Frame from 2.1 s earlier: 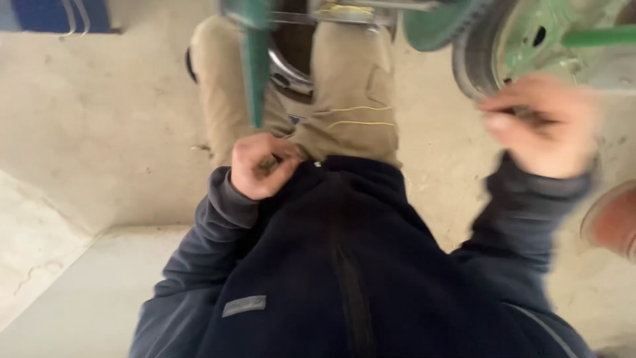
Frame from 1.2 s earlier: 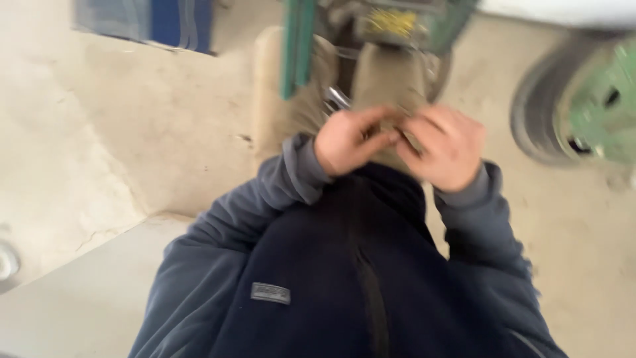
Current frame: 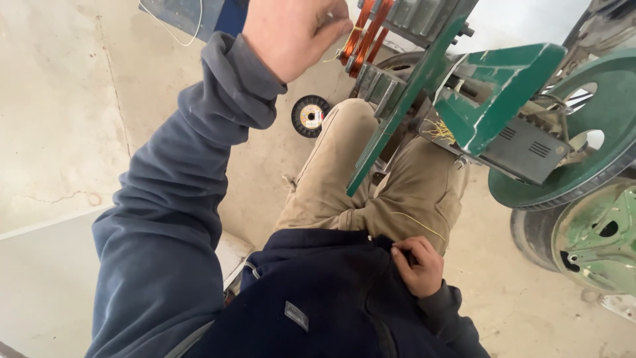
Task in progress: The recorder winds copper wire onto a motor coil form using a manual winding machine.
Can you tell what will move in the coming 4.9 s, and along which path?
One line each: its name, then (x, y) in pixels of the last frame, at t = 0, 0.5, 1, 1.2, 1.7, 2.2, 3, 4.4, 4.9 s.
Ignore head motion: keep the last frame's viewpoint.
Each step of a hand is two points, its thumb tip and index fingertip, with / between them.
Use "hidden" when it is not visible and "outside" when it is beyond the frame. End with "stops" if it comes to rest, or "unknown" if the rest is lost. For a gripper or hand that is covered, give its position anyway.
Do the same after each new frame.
green winding arms with copper coil form: (422, 75) (426, 63) (429, 61) (427, 57) (424, 61) (428, 65) (427, 65) (417, 69) (415, 67)
yellow tie string: (338, 55) (349, 40) (335, 48) (329, 48) (348, 22) (361, 24) (350, 43) (303, 8) (298, 29)
left hand: (345, 26)/(341, 18) (364, 17)/(371, 28) (374, 15)/(387, 24) (359, 11)/(367, 23) (347, 27)/outside (352, 21)/(350, 18) (363, 24)/(345, 18) (355, 35)/(339, 30) (308, 67)/(305, 62)
right hand: (395, 248)/(397, 244) (397, 249)/(399, 244) (388, 239)/(388, 234) (388, 239)/(389, 235) (389, 238)/(391, 234) (394, 237)/(395, 233) (395, 235)/(397, 231) (367, 32)/(361, 20) (374, 33)/(368, 20)

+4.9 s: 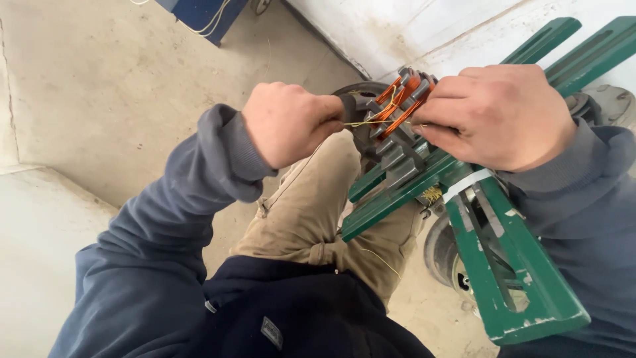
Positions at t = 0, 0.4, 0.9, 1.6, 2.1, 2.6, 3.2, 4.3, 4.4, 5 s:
green winding arms with copper coil form: (449, 164) (446, 165) (447, 166) (444, 174) (445, 171) (442, 167) (438, 174) stops
yellow tie string: (376, 122) (412, 123) (407, 127) (405, 116) (403, 105) (405, 111) (407, 122) (393, 118) (391, 118) (397, 119)
left hand: (338, 127)/(334, 120) (394, 111)/(394, 125) (400, 134)/(404, 127) (395, 119)/(398, 112) (384, 125)/(399, 117) (382, 142)/(394, 138) (395, 124)/(400, 104) (388, 119)/(382, 111) (387, 120)/(381, 111) (389, 121)/(396, 126)
right hand: (424, 126)/(421, 112) (429, 127)/(432, 117) (427, 126)/(418, 94) (416, 123)/(417, 117) (420, 117)/(412, 95) (432, 107)/(439, 101) (430, 129)/(439, 119) (407, 133)/(410, 115) (405, 134)/(408, 116) (416, 125)/(408, 104)

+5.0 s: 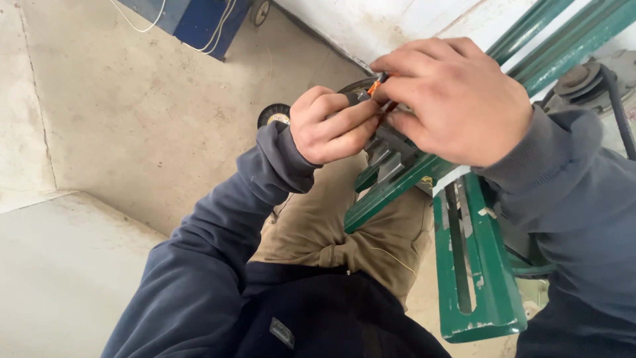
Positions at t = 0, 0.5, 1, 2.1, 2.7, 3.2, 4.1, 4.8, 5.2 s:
green winding arms with copper coil form: (433, 164) (436, 159) (430, 171) (431, 248) stops
yellow tie string: (381, 111) (381, 106) (366, 116) hidden hidden hidden hidden hidden hidden
yellow tie string: (396, 258) (396, 258) (396, 258) (400, 270) (390, 250) (390, 248) (391, 260) stops
left hand: (369, 115)/(373, 119) (360, 135)/(376, 128) (344, 154)/(338, 120) (330, 261)/(332, 263) (394, 233)/(395, 243) (398, 232)/(403, 234) (389, 261)/(398, 250) (394, 263)/(397, 260) (389, 261)/(385, 258)
right hand: (394, 116)/(384, 96) (412, 86)/(423, 78) (437, 105)/(458, 96) (413, 286)/(416, 281) (386, 278)/(392, 277) (378, 277)/(382, 270) (399, 266)/(402, 266) (399, 261)/(392, 261) (401, 264)/(404, 262)

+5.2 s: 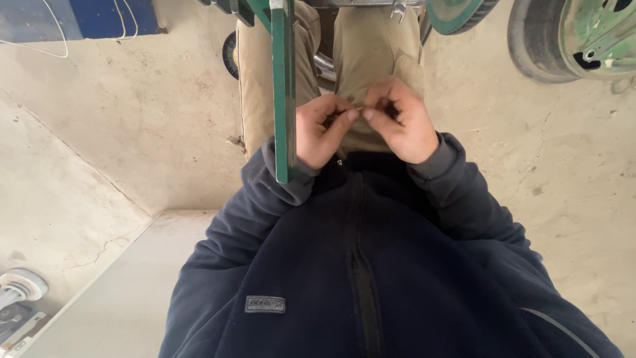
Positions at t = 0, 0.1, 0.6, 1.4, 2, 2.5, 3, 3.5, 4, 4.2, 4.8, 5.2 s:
yellow tie string: (358, 108) (354, 104) (359, 106) (359, 107) (362, 111) (356, 121) (361, 121) (354, 120) (357, 119) (360, 119) (369, 142) (332, 137)
yellow tie string: hidden hidden hidden hidden hidden hidden hidden hidden hidden hidden (445, 49) (365, 126)
left hand: (353, 113)/(348, 112) (347, 112)/(346, 111) (351, 113)/(349, 106) (351, 116)/(349, 111) (350, 116)/(350, 100) (348, 124)/(353, 113) (340, 126)/(353, 114) (343, 121)/(347, 112) (351, 127)/(350, 113) (344, 133)/(346, 125) (355, 193)/(359, 188) (350, 144)/(352, 97)
right hand: (369, 107)/(372, 103) (371, 108)/(377, 99) (367, 115)/(370, 106) (365, 114)/(367, 107) (366, 114)/(371, 111) (361, 125)/(364, 120) (360, 127)/(365, 122) (364, 122)/(366, 117) (366, 120)/(366, 116) (373, 105)/(369, 102) (475, 25)/(470, 23) (395, 118)/(396, 116)

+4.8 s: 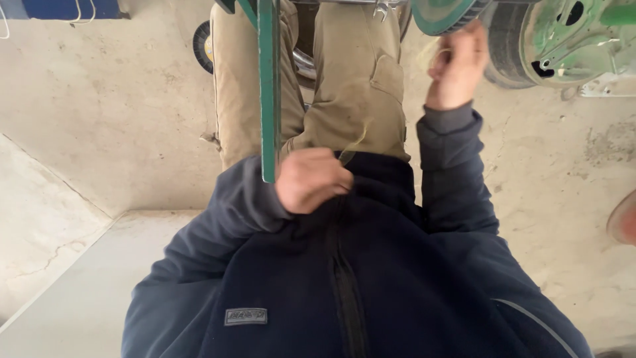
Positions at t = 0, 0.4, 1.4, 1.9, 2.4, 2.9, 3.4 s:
yellow tie string: (356, 142) (318, 136) (305, 126) (244, 126) (242, 142) (269, 131) (247, 135)
yellow tie string: (429, 52) (358, 124) (363, 119) (362, 110) stops
left hand: (341, 193)/(346, 188) (337, 144)/(339, 95) (314, 134)/(312, 130) (198, 107)/(231, 105) (169, 128)/(200, 124) (259, 150)/(257, 133) (215, 131)/(220, 124)
right hand: (456, 30)/(451, 28) (380, 119)/(382, 116) (407, 117)/(408, 115) (409, 115)/(407, 101) (272, 150)/(275, 143) (282, 154)/(277, 149) (288, 155)/(281, 149)

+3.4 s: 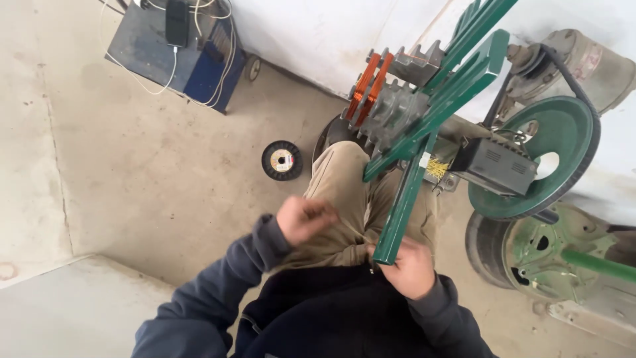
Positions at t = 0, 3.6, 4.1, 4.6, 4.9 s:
green winding arms with copper coil form: (427, 121) hidden hidden (431, 108) (431, 108)
yellow tie string: (352, 229) hidden (324, 110) (350, 112) (331, 112)
right hand: (376, 254)/(372, 248) (360, 113)/(353, 98) (346, 126)/(347, 130) (361, 130)/(356, 128) (349, 126)/(346, 123)

